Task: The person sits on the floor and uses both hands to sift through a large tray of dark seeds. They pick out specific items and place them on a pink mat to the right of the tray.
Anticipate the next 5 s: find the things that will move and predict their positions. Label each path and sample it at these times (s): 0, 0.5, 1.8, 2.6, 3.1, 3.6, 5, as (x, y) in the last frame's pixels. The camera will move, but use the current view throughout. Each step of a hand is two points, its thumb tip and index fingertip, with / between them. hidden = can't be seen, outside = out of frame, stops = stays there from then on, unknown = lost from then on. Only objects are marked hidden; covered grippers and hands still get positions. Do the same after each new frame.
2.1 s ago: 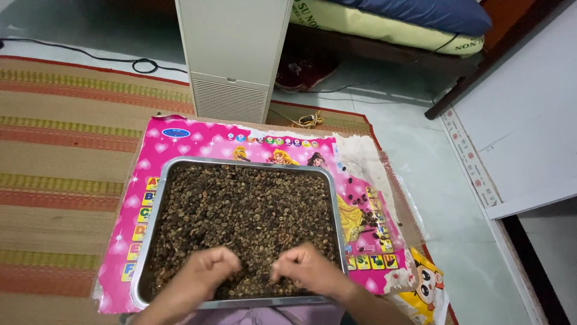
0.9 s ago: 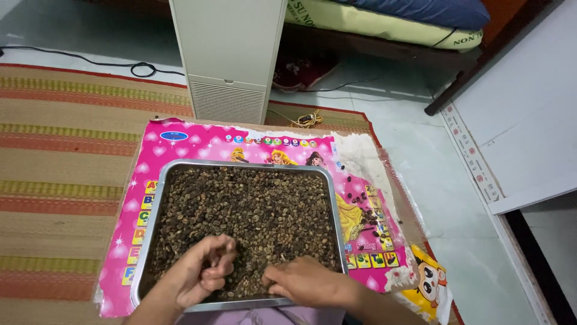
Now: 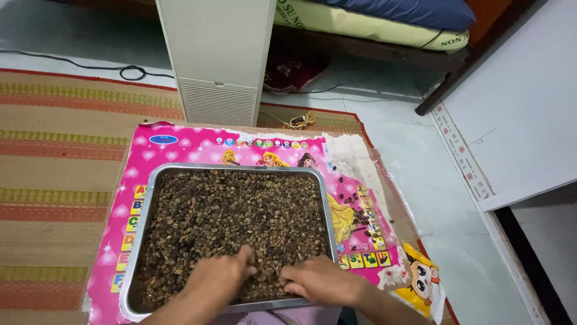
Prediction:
handful of dark seeds: (314, 252) (311, 253) hidden (362, 216) (358, 220) hidden hidden
left hand: (253, 270)/(244, 261) (255, 269)/(249, 256) (261, 235)/(268, 247) (376, 167)/(354, 178) (195, 263)/(207, 248) (221, 285)/(225, 273) (251, 248)/(252, 247)
right hand: (290, 290)/(288, 284) (305, 239)/(302, 250) (282, 251)/(275, 252) (366, 205)/(356, 196) (318, 245)/(308, 236) (278, 256)/(269, 252) (280, 250)/(272, 243)

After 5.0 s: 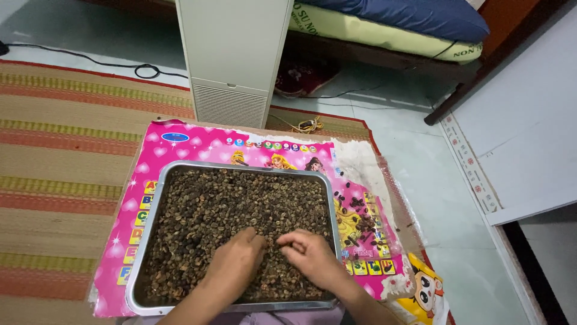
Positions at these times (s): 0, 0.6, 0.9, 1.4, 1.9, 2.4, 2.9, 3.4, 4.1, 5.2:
left hand: (257, 249)/(258, 248) (217, 244)/(228, 238) (245, 242)/(253, 245) (268, 246)/(265, 242) (264, 228)/(260, 229) (236, 197)/(244, 215) (192, 209)/(198, 212) (230, 215)/(232, 209) (235, 193)/(239, 197) (243, 188)/(233, 207)
right hand: (285, 252)/(278, 245) (302, 236)/(293, 231) (289, 239)/(283, 238) (308, 230)/(303, 227) (284, 255)/(281, 244) (278, 244)/(274, 242) (287, 226)/(285, 220) (268, 209)/(264, 203) (276, 217)/(275, 212) (281, 205)/(277, 209)

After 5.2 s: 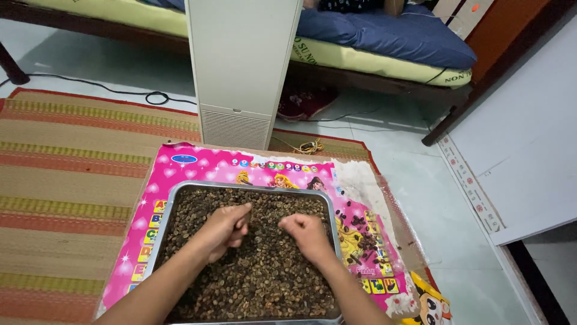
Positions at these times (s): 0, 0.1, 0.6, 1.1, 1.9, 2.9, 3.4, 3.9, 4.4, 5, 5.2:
left hand: (248, 205)/(238, 224) (250, 204)/(244, 225) (270, 238)/(260, 236) (235, 198)/(231, 218) (245, 230)/(244, 225) (233, 216)/(243, 230) (252, 230)/(254, 228) (170, 267)/(170, 257) (226, 267)/(229, 260) (208, 310)/(199, 246) (227, 274)/(231, 227)
right hand: (284, 221)/(280, 226) (283, 230)/(280, 224) (299, 214)/(295, 222) (279, 235)/(278, 234) (281, 210)/(276, 213) (249, 228)/(234, 236) (327, 218)/(321, 223) (357, 247)/(352, 232) (287, 267)/(280, 255) (293, 294)/(295, 247) (295, 287)/(296, 256)

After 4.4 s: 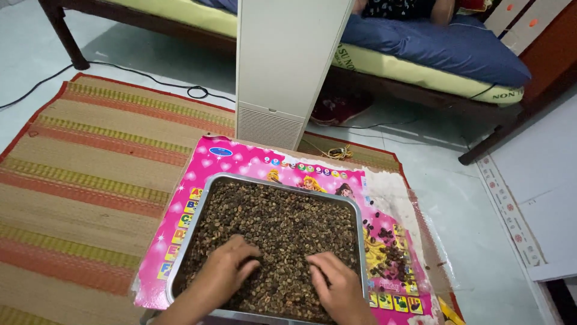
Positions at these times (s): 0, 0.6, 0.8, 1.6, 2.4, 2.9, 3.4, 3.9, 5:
left hand: (255, 262)/(258, 255) (232, 300)/(231, 238) (254, 269)/(262, 224) (227, 292)/(234, 265) (237, 307)/(236, 244) (278, 248)/(293, 228) (204, 284)/(212, 262) (274, 293)/(275, 245) (254, 271)/(257, 268)
right hand: (315, 272)/(309, 259) (316, 300)/(322, 254) (318, 293)/(322, 262) (325, 295)/(323, 272) (323, 318)/(336, 268) (308, 250)/(295, 221) (339, 296)/(335, 290) (301, 298)/(302, 250) (294, 270)/(288, 256)

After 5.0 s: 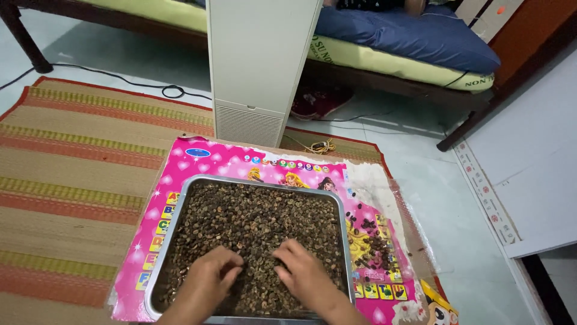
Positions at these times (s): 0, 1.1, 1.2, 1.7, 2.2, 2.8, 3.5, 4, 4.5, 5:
left hand: (237, 273)/(240, 270) (232, 240)/(240, 244) (234, 240)/(237, 248) (234, 227)/(239, 226) (249, 251)/(238, 240) (219, 214)/(212, 239) (249, 220)/(250, 214) (256, 225)/(246, 216) (232, 198)/(227, 210) (264, 228)/(260, 224)
right hand: (279, 268)/(271, 254) (298, 260)/(297, 263) (310, 262)/(309, 259) (283, 274)/(281, 258) (298, 262)/(292, 265) (300, 235)/(281, 234) (273, 230)/(270, 220) (304, 206)/(296, 213) (288, 211)/(286, 215) (279, 215)/(280, 203)

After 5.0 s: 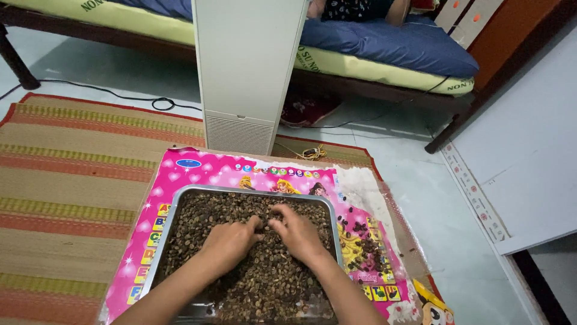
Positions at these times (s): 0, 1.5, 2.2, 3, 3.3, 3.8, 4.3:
left hand: (256, 235)/(252, 231) (220, 192)/(224, 199) (232, 201)/(236, 206) (224, 197)/(223, 210) (232, 198)/(231, 223) (258, 228)/(257, 219) (241, 204)/(235, 237)
right hand: (271, 222)/(272, 210) (275, 201)/(275, 212) (251, 213)/(255, 217) (262, 234)/(266, 229) (278, 212)/(276, 221) (284, 212)/(275, 216) (275, 221)/(270, 218)

